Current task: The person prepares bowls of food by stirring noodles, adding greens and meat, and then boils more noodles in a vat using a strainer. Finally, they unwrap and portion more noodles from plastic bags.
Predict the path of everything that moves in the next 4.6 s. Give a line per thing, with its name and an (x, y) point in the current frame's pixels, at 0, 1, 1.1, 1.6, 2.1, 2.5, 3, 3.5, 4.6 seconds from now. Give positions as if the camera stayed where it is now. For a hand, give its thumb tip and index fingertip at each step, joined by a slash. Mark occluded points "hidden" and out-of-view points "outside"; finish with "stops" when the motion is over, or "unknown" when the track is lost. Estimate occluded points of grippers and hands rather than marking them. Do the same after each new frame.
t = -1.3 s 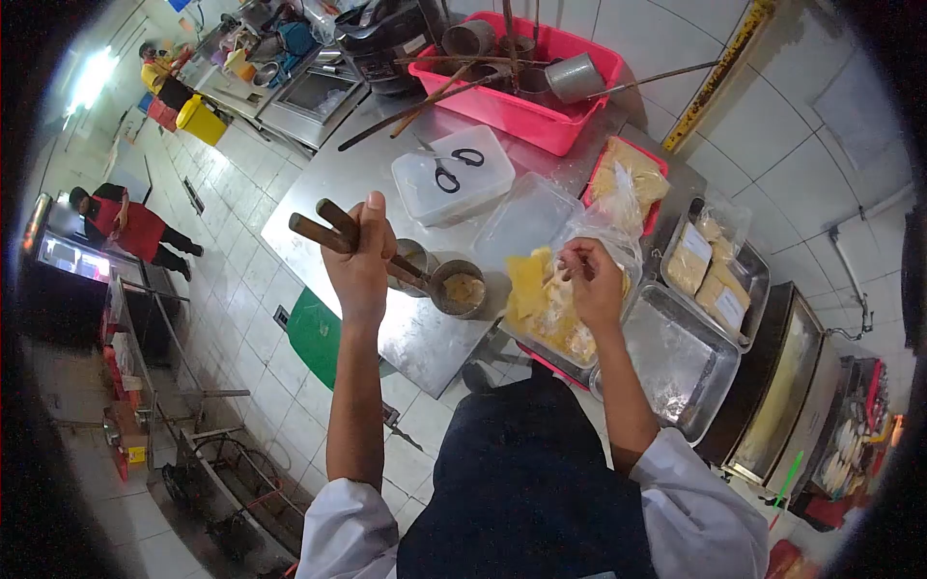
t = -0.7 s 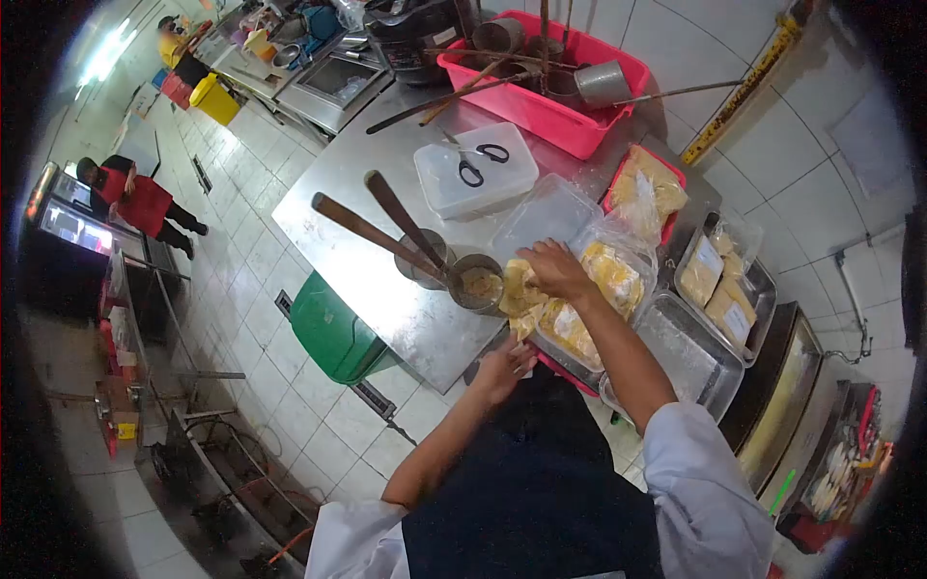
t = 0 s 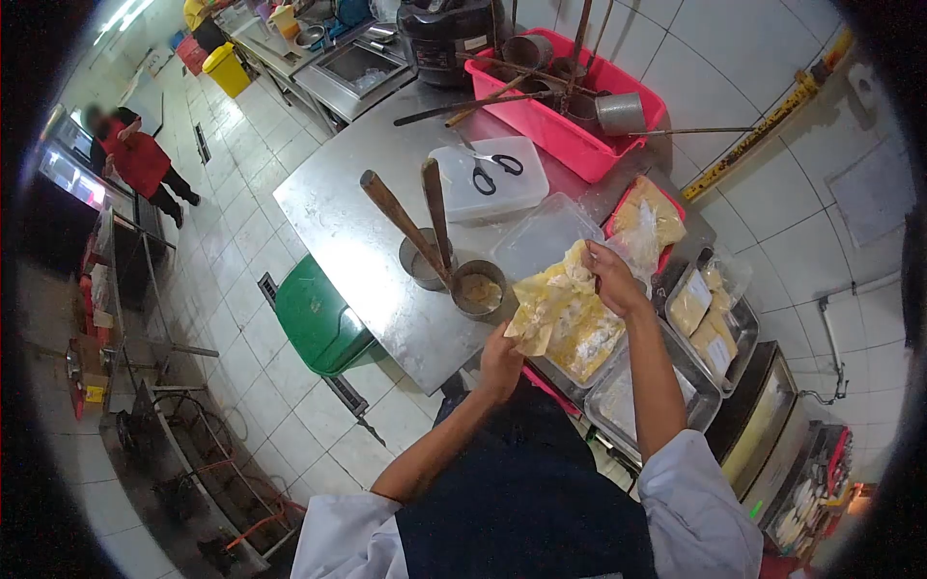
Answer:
wooden-handled metal noodle strainer: (478, 289) (478, 289) (478, 289) (447, 260) (587, 311) (775, 470) (740, 483) stops
wooden-handled metal noodle strainer: (426, 258) (426, 258) (426, 258) (426, 258) (463, 285) (625, 354) (686, 390) stops
bunch of yellow wontons: (550, 301) (476, 290) (473, 292) (552, 319) (676, 361) (791, 473) (753, 483) (766, 482) hidden
left hand: (515, 337)/(524, 323) (456, 329)/(461, 321) (462, 327)/(461, 312) (396, 296)/(396, 274) (478, 265)/(484, 247) (676, 322)/(663, 305) (720, 375)/(722, 372) (697, 342)/(716, 318) (744, 338)/(743, 313)
right hand: (580, 254)/(569, 247) (497, 253)/(498, 246) (497, 266)/(493, 255) (428, 271)/(442, 224) (657, 311)/(665, 306) (803, 497)/(804, 498) (761, 489)/(764, 487) (748, 362)/(748, 355) (741, 356)/(753, 349)

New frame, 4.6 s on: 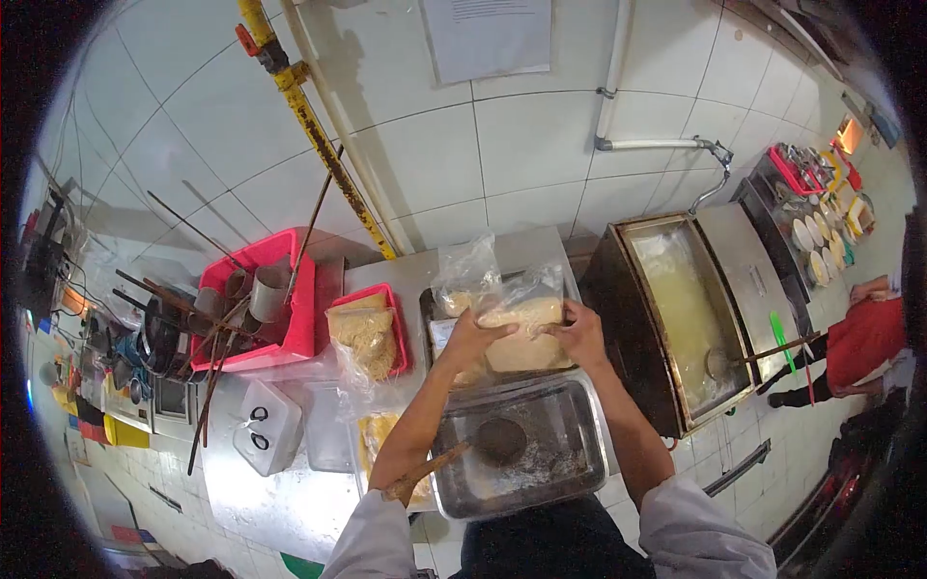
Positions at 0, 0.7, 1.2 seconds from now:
left hand: (515, 329)/(499, 300) (517, 326)/(514, 312) (450, 300)/(441, 280)
right hand: (539, 336)/(552, 306) (548, 321)/(549, 311) (562, 314)/(562, 299)

